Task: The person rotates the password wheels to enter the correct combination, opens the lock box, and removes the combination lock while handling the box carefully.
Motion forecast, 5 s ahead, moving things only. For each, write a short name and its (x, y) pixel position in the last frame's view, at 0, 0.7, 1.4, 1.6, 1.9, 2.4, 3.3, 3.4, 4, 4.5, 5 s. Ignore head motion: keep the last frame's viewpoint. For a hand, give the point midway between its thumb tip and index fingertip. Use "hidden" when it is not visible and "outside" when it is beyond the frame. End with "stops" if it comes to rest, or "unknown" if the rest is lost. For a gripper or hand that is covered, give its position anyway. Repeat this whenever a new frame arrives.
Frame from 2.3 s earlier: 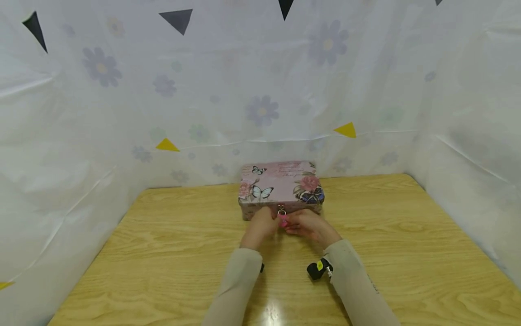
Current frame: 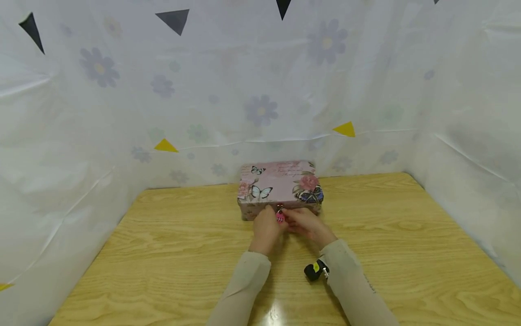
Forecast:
right hand: (284, 215) (287, 214) (287, 215) (287, 215) (287, 216) (289, 216) (290, 212) (291, 213) (295, 213) (296, 214) (299, 216)

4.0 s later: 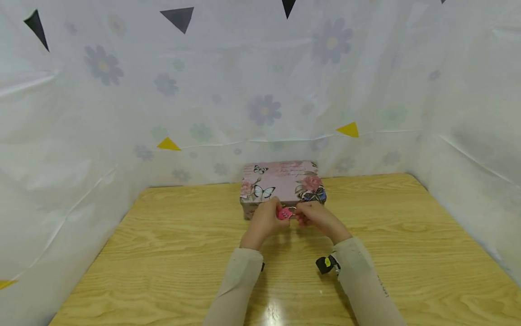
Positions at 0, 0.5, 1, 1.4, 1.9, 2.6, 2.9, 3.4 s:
left hand: (286, 218) (287, 219) (288, 221) (291, 222) (288, 219) (284, 212) (284, 207) (281, 208)
right hand: (298, 213) (299, 215) (302, 217) (301, 217) (295, 213) (290, 209) (289, 209) (286, 210)

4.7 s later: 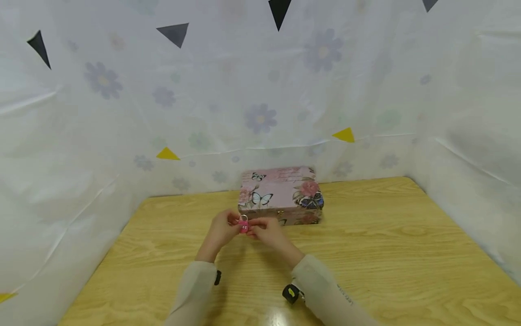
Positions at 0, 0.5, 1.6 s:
pink combination padlock: (244, 225) (235, 233) hidden
left hand: (243, 223) (234, 231) unknown
right hand: (252, 227) (240, 235) unknown

